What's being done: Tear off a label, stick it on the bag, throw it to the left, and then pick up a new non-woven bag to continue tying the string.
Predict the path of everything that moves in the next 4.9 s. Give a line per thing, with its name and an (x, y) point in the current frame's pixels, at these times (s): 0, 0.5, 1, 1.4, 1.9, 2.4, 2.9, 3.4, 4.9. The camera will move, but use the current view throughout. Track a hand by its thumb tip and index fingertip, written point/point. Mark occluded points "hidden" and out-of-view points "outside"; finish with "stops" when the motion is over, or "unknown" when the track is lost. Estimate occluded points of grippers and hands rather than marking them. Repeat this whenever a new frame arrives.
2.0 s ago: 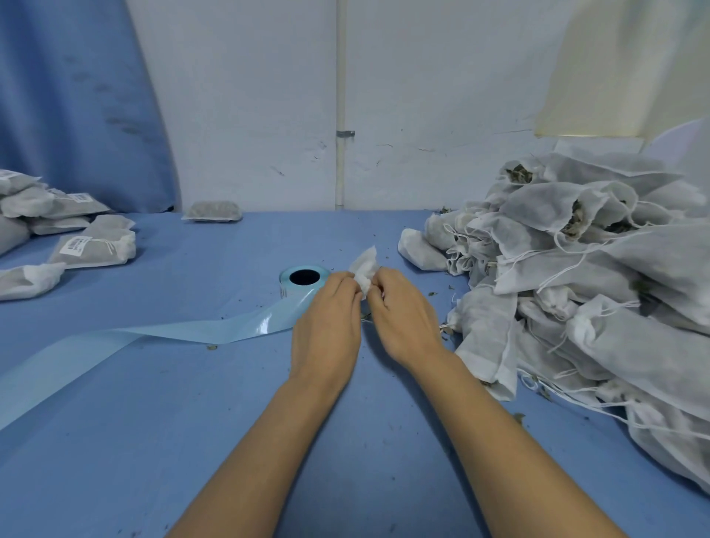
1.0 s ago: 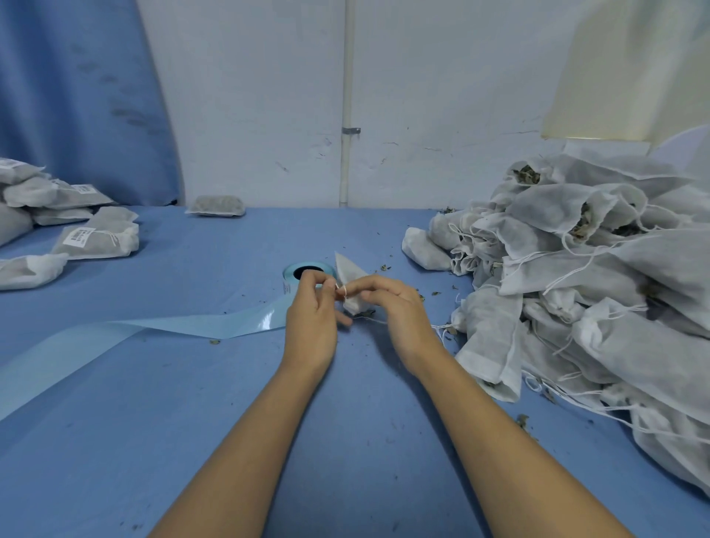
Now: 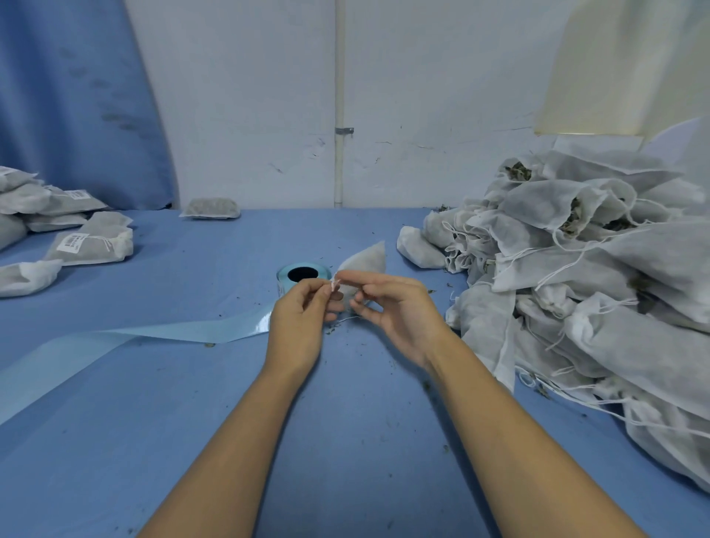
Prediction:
white non-woven drawstring bag: (362, 270) (344, 284) (331, 281) (310, 290) (302, 277) (286, 279) (295, 315) (268, 305) (279, 290)
left hand: (324, 285)/(337, 285) (338, 299)/(339, 291) (306, 280)/(302, 260) (279, 258)/(290, 262) (267, 264)/(283, 256) (282, 274)/(280, 277) (269, 311)/(265, 319) (242, 304)/(250, 314) (276, 291)/(282, 282)
right hand: (362, 293)/(338, 278) (366, 267)/(352, 257) (363, 281)/(361, 262) (351, 271)/(350, 272) (329, 285)/(320, 286) (329, 289)/(336, 287) (317, 299)/(338, 266) (308, 301)/(308, 257) (317, 282)/(315, 261)

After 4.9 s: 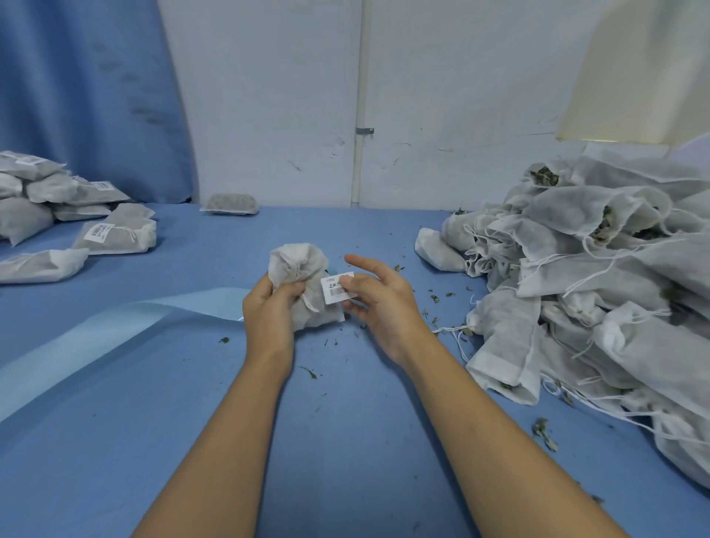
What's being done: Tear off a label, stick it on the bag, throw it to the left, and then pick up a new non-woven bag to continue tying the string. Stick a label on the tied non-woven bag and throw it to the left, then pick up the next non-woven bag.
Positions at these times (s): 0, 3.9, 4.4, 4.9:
white non-woven drawstring bag: (304, 286) (84, 278) stops
white non-woven drawstring bag: (508, 341) (391, 259) (371, 265) (396, 259)
white barcode label: (337, 288) (70, 281) stops
left hand: (300, 287)/(307, 279) (353, 259)/(365, 277) (355, 284)/(371, 267) (354, 290)/(358, 275)
right hand: (341, 280)/(340, 259) (392, 277)/(383, 274) unknown

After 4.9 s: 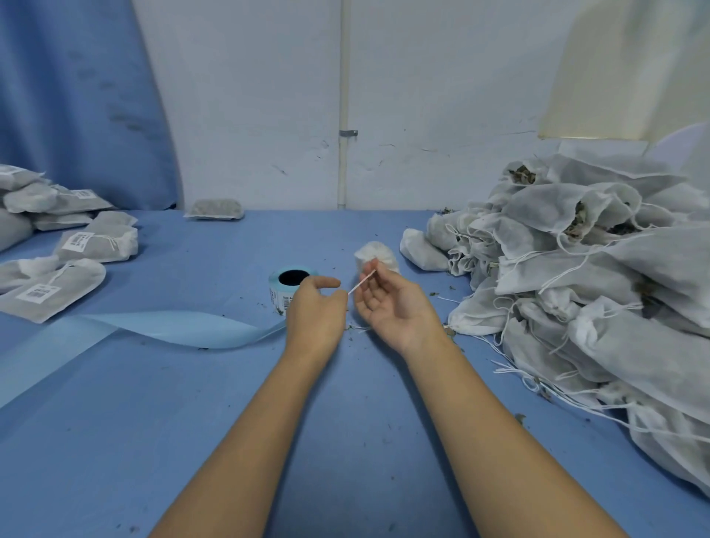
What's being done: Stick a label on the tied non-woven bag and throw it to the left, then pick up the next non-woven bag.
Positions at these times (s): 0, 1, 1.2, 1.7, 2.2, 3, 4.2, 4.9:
white non-woven drawstring bag: (376, 261) (382, 272) (385, 271) (383, 269) (365, 258) (349, 285) (357, 291) (349, 295)
left hand: (334, 293)/(338, 278) (354, 283)/(366, 297) (359, 294)/(371, 302) (345, 299)/(347, 311) (351, 293)/(357, 288) (326, 280)/(336, 289) (333, 284)/(343, 289) (331, 296)/(330, 283)
right hand: (370, 267)/(365, 266) (355, 278)/(346, 279) (363, 281)/(358, 277) (365, 277)/(357, 281) (370, 283)/(363, 287) (371, 292)/(347, 286) (374, 292)/(352, 277) (370, 280)/(363, 263)

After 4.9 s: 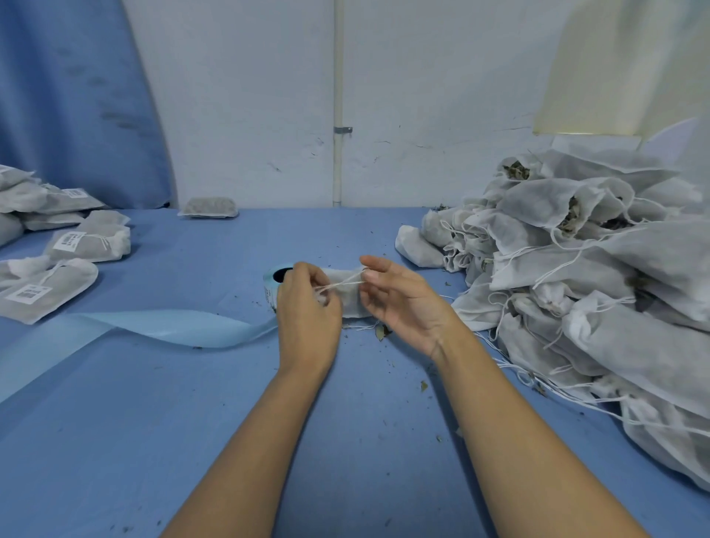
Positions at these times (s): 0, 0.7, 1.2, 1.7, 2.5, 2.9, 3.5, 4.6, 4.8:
white non-woven drawstring bag: (344, 292) (330, 273) (294, 264) (301, 269) (263, 285) (268, 285) (294, 305) (278, 296) (278, 295)
blue label roll with trailing backing strip: (275, 285) hidden hidden hidden (297, 281) (308, 276) (326, 280) (313, 278) (313, 278)
white barcode label: hidden hidden hidden hidden hidden hidden (341, 290) (318, 285) (304, 302)
left hand: (326, 293)/(325, 280) (295, 263)/(298, 249) (310, 249)/(281, 253) (314, 256)/(301, 248) (271, 277)/(262, 267) (281, 277)/(274, 263) (305, 304)/(304, 292) (294, 293)/(288, 276) (292, 293)/(291, 280)
right hand: (364, 276)/(358, 260) (353, 277)/(351, 279) (321, 277)/(324, 280) (325, 274)/(323, 270) (317, 297)/(297, 258) (317, 294)/(318, 273) (325, 290)/(354, 270) (329, 289)/(322, 278) (316, 300)/(310, 263)

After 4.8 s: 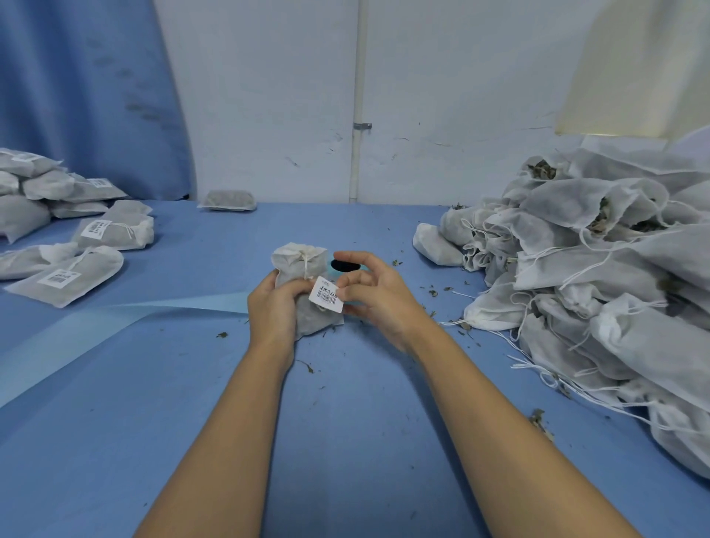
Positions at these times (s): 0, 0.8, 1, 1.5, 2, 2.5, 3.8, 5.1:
white non-woven drawstring bag: (306, 286) (310, 278) (327, 269) (339, 259) (339, 257) (191, 193) stops
white non-woven drawstring bag: (437, 245) (437, 245) (437, 245) (437, 245) (437, 245) (437, 245) (368, 257) (393, 267)
white barcode label: (326, 295) (321, 298) (337, 285) (340, 271) (341, 267) hidden hidden hidden
left hand: (315, 286)/(314, 272) (324, 272)/(322, 264) (334, 257)/(332, 256) (332, 260)/(344, 264) (324, 263)/(336, 281) (326, 255)/(320, 239) (356, 248)/(367, 254) (372, 279)/(374, 257)
right hand: (339, 293)/(333, 257) (319, 286)/(336, 258) (335, 273)/(338, 258) (345, 262)/(341, 260) (358, 260)/(345, 264) (385, 272)/(378, 258) (410, 270)/(382, 254) (405, 278)/(397, 263)

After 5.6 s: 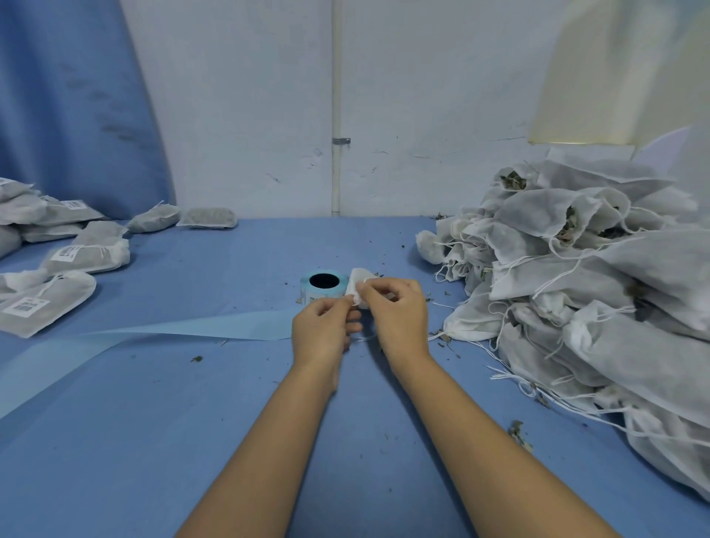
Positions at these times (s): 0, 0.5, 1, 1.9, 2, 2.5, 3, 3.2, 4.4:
white non-woven drawstring bag: (363, 285) (361, 286) (362, 284) (372, 277) (372, 276) (373, 274) (369, 263) (380, 262) (352, 304)
left hand: (349, 299)/(353, 305) (347, 302)/(348, 301) (352, 303)/(363, 303) (355, 310)/(355, 299) (348, 303)/(351, 310) (360, 293)/(371, 291) (351, 283)/(362, 277) (357, 280)/(363, 298) (323, 281)/(337, 284)
right hand: (361, 282)/(360, 286) (367, 291)/(357, 338) (374, 287)/(374, 322) (372, 291)/(363, 291) (372, 291)/(363, 293) (376, 294)/(371, 305) (381, 301)/(365, 267) (382, 298)/(366, 258) (364, 305)/(334, 297)

